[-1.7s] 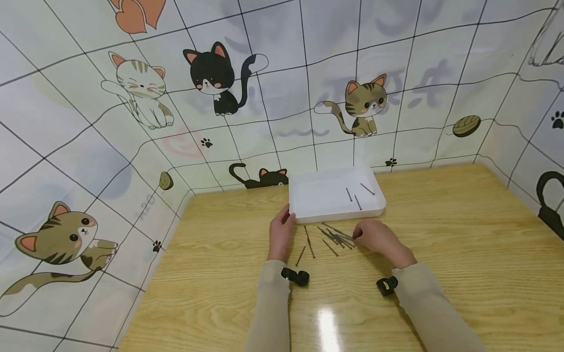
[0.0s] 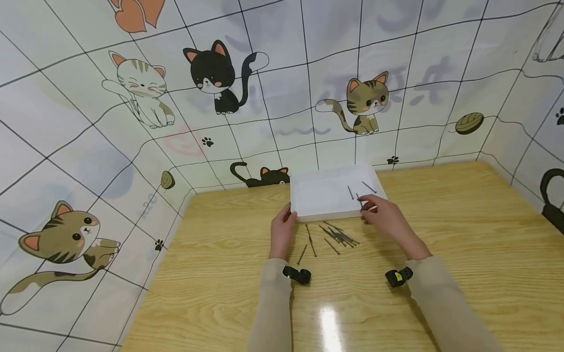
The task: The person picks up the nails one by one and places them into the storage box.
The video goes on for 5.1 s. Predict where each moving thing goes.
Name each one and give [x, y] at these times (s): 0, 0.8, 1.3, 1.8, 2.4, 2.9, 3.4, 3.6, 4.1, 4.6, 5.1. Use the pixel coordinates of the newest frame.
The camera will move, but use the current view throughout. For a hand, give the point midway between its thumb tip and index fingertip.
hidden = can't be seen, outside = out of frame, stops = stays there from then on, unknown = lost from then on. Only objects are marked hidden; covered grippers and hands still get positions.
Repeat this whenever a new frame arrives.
thin dark metal nail: [361, 205] [361, 193] [362, 187] [360, 188] hidden hidden hidden hidden hidden [354, 192] [353, 193]

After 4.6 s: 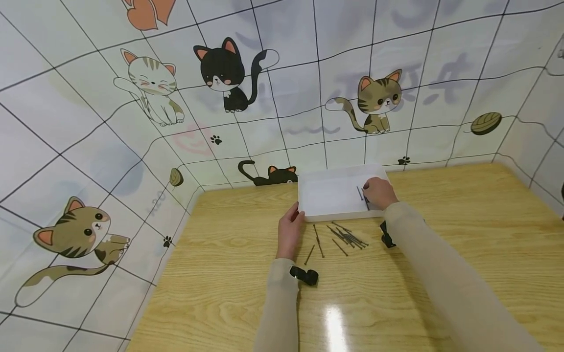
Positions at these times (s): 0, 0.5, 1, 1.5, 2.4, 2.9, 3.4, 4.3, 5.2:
right hand: [368, 190] [365, 187] [366, 181] [363, 193] [359, 223] [359, 227] [362, 237] [364, 248] [366, 245]

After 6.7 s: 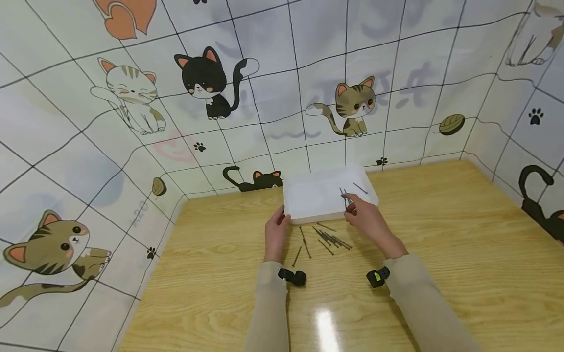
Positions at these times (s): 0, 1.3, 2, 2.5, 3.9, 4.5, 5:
thin dark metal nail: [346, 204] [341, 192] [339, 195] [338, 197] [338, 199] hidden hidden
right hand: [348, 203] [343, 192] [343, 195] [343, 195] [341, 193] [337, 192] [338, 197]

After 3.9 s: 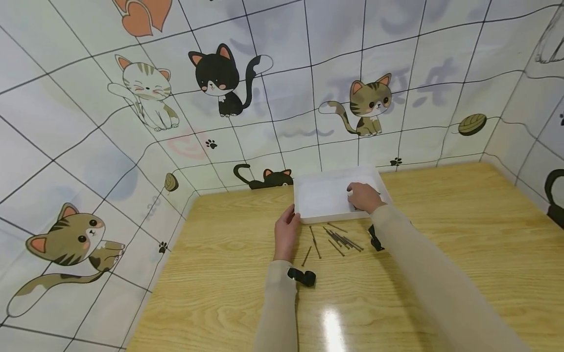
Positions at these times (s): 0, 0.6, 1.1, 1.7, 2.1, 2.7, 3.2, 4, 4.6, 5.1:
right hand: [353, 194] [349, 193] [350, 198] [354, 214] [353, 221] [351, 232] [349, 242] stops

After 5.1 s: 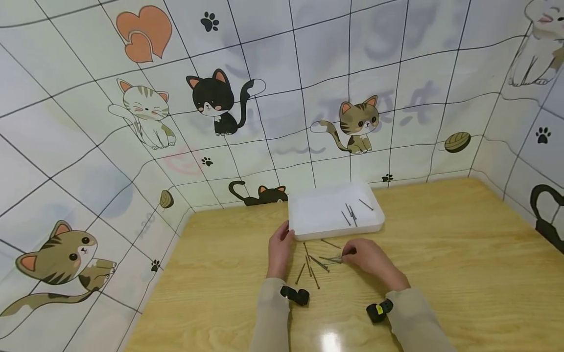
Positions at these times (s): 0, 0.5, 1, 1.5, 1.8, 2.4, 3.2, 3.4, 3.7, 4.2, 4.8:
thin dark metal nail: [340, 256] [342, 249] [344, 243] [343, 240] [344, 241] [344, 218] [334, 199] [332, 200] [336, 206] [339, 211] [339, 213]
right hand: [346, 258] [342, 246] [345, 238] [346, 237] [346, 236] [346, 216] [335, 195] [333, 196] [337, 200] [340, 205] [340, 205]

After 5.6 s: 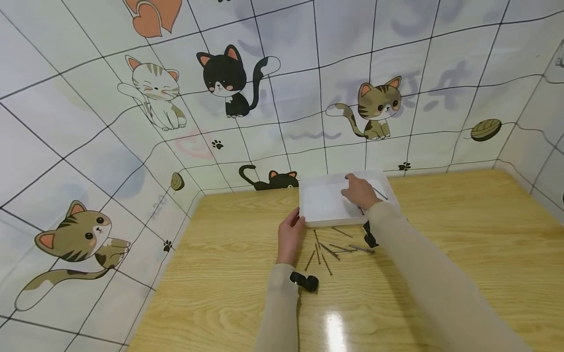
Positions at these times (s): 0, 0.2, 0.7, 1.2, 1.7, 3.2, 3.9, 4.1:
right hand: [348, 184] [345, 182] [348, 188] [351, 199] [352, 221] [361, 245] [364, 251] [364, 251]

